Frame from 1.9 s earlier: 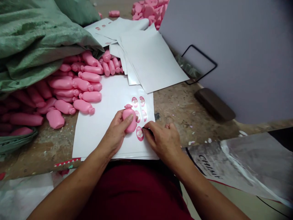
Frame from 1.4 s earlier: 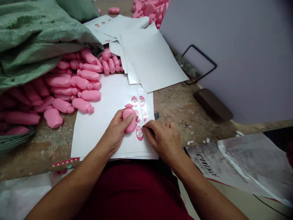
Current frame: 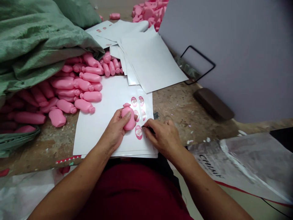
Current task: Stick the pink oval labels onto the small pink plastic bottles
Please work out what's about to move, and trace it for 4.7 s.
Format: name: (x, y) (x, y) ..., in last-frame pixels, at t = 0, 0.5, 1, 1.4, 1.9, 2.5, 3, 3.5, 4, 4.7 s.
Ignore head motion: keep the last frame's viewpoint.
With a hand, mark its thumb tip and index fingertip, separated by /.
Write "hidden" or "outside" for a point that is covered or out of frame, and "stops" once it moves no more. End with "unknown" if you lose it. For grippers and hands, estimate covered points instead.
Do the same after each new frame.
small pink plastic bottle: (128, 117) (129, 118) (128, 119) (129, 123) (127, 132) (127, 131) (111, 143) hidden hidden hidden
small pink plastic bottle: (84, 106) (84, 106) (84, 106) (84, 106) (84, 106) (84, 106) (84, 106) (81, 108) (127, 122) (134, 126)
pink oval label: (139, 132) (139, 132) (138, 133) (140, 131) (130, 136) (129, 136) (112, 146) hidden hidden hidden
black craft knife: (149, 128) (149, 129) (148, 129) (157, 123) (150, 129) (148, 128) (142, 124) (145, 119) (148, 113) (146, 113)
left hand: (130, 112)/(130, 109) (133, 114)/(132, 110) (133, 115)/(131, 111) (131, 113)/(133, 111) (115, 115)/(132, 118) (131, 128)/(132, 120) (116, 162)/(114, 132) (75, 118)/(83, 111) (121, 124)/(128, 120) (126, 128)/(138, 121)
right hand: (144, 127)/(146, 130) (147, 124)/(154, 129) (139, 127)/(146, 131) (144, 123)/(150, 127) (133, 129)/(138, 133) (134, 126)/(139, 130) (129, 126)/(136, 122) (139, 120)/(139, 122) (144, 112)/(143, 114) (142, 110)/(141, 114)

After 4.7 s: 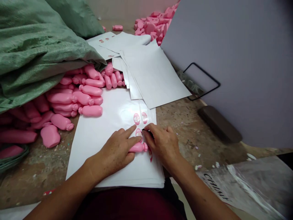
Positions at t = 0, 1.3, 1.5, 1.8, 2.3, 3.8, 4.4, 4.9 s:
small pink plastic bottle: (136, 147) (128, 142) (131, 154) (130, 155) (130, 158) stops
pink oval label: (139, 134) (142, 149) (135, 160) (133, 160) (131, 160) (133, 159) stops
black craft knife: (149, 133) (160, 139) hidden hidden hidden (151, 152) stops
left hand: (128, 150)/(140, 140) (131, 126)/(134, 125) (120, 127)/(138, 132) (114, 130)/(137, 132) (132, 142)/(137, 136) (130, 141)/(135, 135) (128, 138)/(135, 135) (128, 137)/(136, 135)
right hand: (145, 130)/(145, 133) (147, 139)/(153, 142) (139, 149)/(144, 149) (135, 151)/(143, 152) (135, 149)/(142, 152) (140, 148)/(143, 149) (133, 156)/(140, 152) (135, 155)/(139, 156)

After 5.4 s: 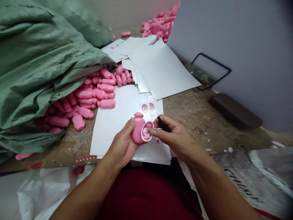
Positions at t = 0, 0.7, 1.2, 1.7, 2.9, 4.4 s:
small pink plastic bottle: (139, 129) (142, 131) (142, 130) (142, 130) (96, 161) hidden
small pink plastic bottle: (79, 122) (79, 122) (79, 122) (79, 122) (79, 122) (142, 117)
pink oval label: (147, 131) (145, 135) (144, 133) (144, 133) (96, 162) hidden
black craft knife: (163, 125) (158, 125) (157, 124) (156, 124) (157, 128) (155, 106)
left hand: (133, 118)/(142, 116) (137, 120)/(145, 118) (138, 119)/(146, 118) (139, 120)/(147, 117) (100, 163)/(105, 151) (136, 119)/(146, 111)
right hand: (147, 129)/(155, 130) (146, 129)/(150, 120) (146, 127)/(150, 119) (146, 127)/(149, 120) (143, 129)/(147, 126) (152, 105)/(151, 106)

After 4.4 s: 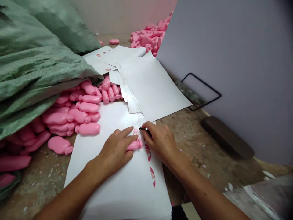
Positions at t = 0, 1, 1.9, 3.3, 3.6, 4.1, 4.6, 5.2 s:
small pink plastic bottle: (132, 145) (127, 139) (122, 179) (120, 186) (120, 185) (121, 182) (121, 181) (124, 183)
pink oval label: (136, 133) (136, 133) (129, 188) (124, 202) (124, 200) (123, 198) (124, 193) (124, 201)
black craft knife: (146, 131) (145, 131) (151, 174) hidden hidden hidden hidden hidden
left hand: (125, 150)/(137, 137) (128, 143)/(134, 138) (120, 167)/(128, 153) (107, 163)/(126, 166) (106, 165)/(124, 162) (108, 165)/(125, 159) (108, 163)/(126, 156) (111, 163)/(129, 163)
right hand: (144, 130)/(142, 131) (139, 129)/(143, 132) (132, 178)/(138, 179) (127, 200)/(134, 199) (126, 199)/(134, 199) (124, 198)/(135, 197) (127, 190)/(134, 192) (125, 204)/(137, 198)

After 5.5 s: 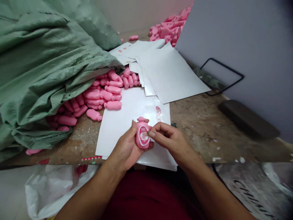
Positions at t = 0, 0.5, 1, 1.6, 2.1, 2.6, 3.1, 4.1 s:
small pink plastic bottle: (142, 133) (141, 131) (141, 132) (141, 132) (141, 131) (138, 129) (135, 130) (131, 136)
pink oval label: (144, 136) (143, 135) (147, 135) (144, 135) (143, 134) (141, 135) (136, 131) (131, 137)
black craft knife: hidden (158, 131) (161, 128) (158, 130) (156, 130) (157, 134) (168, 129) (154, 143)
left hand: (134, 119)/(147, 122) (133, 118)/(143, 118) (133, 118)/(145, 119) (133, 119)/(143, 119) (134, 118)/(143, 118) (144, 123)/(140, 118) (146, 142)/(138, 120) (127, 128)/(134, 126)
right hand: (146, 132)/(153, 137) (144, 134)/(148, 133) (146, 131)/(150, 134) (143, 131)/(151, 137) (143, 131)/(149, 137) (145, 132)/(144, 135) (155, 129)/(152, 121) (145, 141)/(140, 139)

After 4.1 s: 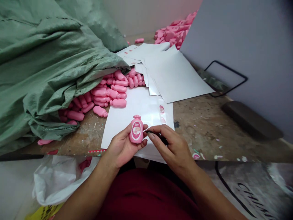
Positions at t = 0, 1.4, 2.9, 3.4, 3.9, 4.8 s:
small pink plastic bottle: (136, 130) (145, 129) (147, 130) (149, 130) stops
pink oval label: (136, 131) (146, 133) (152, 135) (151, 133) stops
black craft knife: (158, 136) (162, 126) stops
left hand: (133, 123)/(140, 121) (143, 121)/(149, 119) (143, 122)/(148, 118) (145, 122)/(150, 118) (146, 121)/(150, 118) (149, 123)/(150, 119)
right hand: (150, 134)/(145, 133) (150, 128)/(154, 132) (154, 129)/(153, 113) (153, 126)/(154, 112) (153, 126)/(153, 112) (154, 126)/(155, 110)

